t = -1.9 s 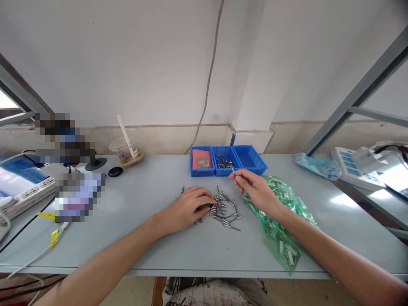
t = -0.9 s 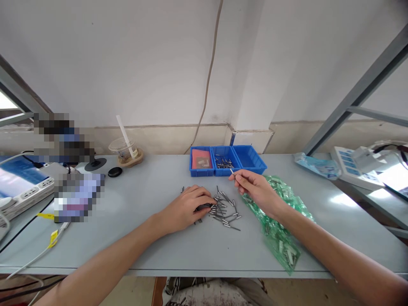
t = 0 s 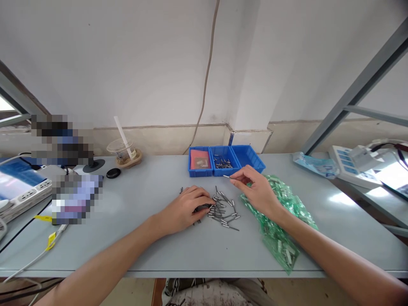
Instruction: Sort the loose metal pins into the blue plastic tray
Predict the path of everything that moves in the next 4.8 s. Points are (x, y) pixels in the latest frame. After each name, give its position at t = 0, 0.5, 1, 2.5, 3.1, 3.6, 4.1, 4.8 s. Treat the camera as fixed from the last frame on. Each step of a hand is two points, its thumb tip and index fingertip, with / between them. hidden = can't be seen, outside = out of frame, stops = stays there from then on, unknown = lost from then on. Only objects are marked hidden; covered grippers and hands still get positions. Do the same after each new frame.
small metal pin: (227, 177) (234, 167) (236, 170) (223, 192) (225, 185) stops
left hand: (209, 209)/(217, 205) (209, 209)/(217, 206) (208, 209)/(217, 206) (209, 209)/(216, 205) (207, 207)/(214, 205) (202, 199)/(210, 192) (202, 197)/(210, 189) (206, 198)/(205, 190)
right hand: (232, 179)/(232, 181) (238, 168)/(235, 173) (238, 167)/(235, 175) (225, 194)/(227, 196) (228, 185)/(228, 188) (229, 184)/(227, 183) stops

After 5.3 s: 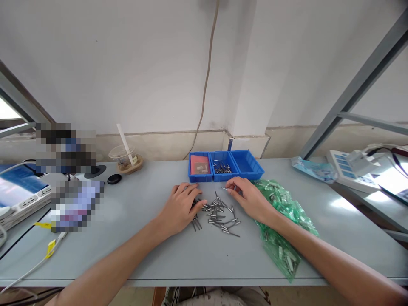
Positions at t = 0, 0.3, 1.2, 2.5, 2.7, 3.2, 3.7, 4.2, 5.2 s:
small metal pin: (224, 189) (225, 189) (230, 180) (234, 172) (234, 173) (230, 186) (232, 176) stops
right hand: (230, 189)/(227, 190) (229, 188)/(227, 189) (233, 179)/(227, 182) (239, 175)/(233, 177) (237, 176)/(236, 181) (227, 188)/(235, 191) (235, 179)/(230, 184) (233, 180)/(234, 180) (236, 176)/(233, 178)

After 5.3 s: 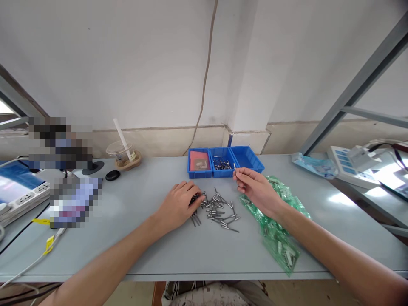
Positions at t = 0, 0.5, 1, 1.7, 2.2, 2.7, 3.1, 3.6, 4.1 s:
left hand: (202, 197)/(200, 198) (203, 196)/(200, 199) (202, 196)/(200, 195) (202, 196)/(202, 190) stops
right hand: (238, 172)/(235, 176) (232, 177)/(238, 182) (231, 179)/(239, 183) (237, 172)/(230, 176) (236, 173)/(235, 179) (232, 178)/(240, 182) (233, 177)/(235, 180) (237, 172)/(230, 175) (231, 178)/(234, 179)

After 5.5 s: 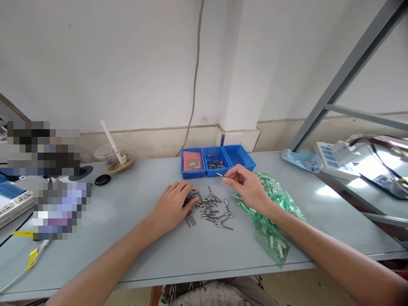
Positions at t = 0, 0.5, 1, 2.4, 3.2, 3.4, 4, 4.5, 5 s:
small metal pin: (220, 175) (231, 169) (226, 166) (215, 186) (213, 187) (215, 183) (219, 177) stops
left hand: (197, 197)/(196, 194) (197, 198)/(196, 194) (197, 198)/(196, 193) (204, 210)/(206, 194) (204, 211)/(205, 195) (204, 210)/(205, 195) (208, 223)/(209, 198) (204, 212)/(204, 200) (202, 207)/(201, 202)
right hand: (224, 177)/(228, 179) (234, 165)/(230, 174) (233, 165)/(224, 165) (223, 187)/(224, 190) (220, 187)/(221, 190) (222, 185)/(223, 187) (225, 179)/(226, 182) (224, 179)/(229, 182) (223, 180)/(224, 178)

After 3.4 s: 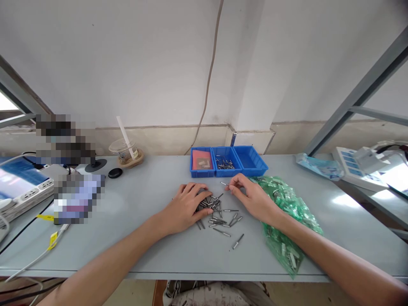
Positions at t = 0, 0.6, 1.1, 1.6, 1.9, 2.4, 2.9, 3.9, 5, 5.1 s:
small metal pin: (224, 184) (229, 177) (230, 179) (229, 179) (229, 177) (234, 173) stops
left hand: (213, 211)/(214, 196) (216, 223)/(219, 198) (213, 212)/(213, 200) (210, 207)/(209, 202) (209, 204)/(207, 201) (208, 202)/(207, 201) (208, 201)/(206, 200) (208, 198)/(205, 203) (204, 194)/(199, 202) (203, 194)/(199, 202)
right hand: (232, 186)/(233, 189) (236, 180)/(236, 183) (234, 181)/(240, 184) (233, 181)/(234, 179) (236, 178)/(233, 180) (238, 176)/(235, 179) (237, 176)/(236, 179) (236, 177)/(235, 180) (237, 175)/(233, 181) (238, 174)/(234, 180)

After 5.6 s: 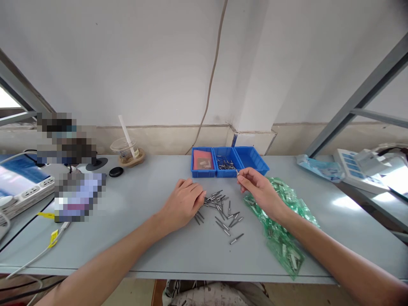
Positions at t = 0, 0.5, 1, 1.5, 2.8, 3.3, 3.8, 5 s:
left hand: (204, 192)/(199, 203) (204, 192)/(198, 201) (201, 189)/(199, 197) (200, 190)/(201, 194) (201, 191)/(202, 196) stops

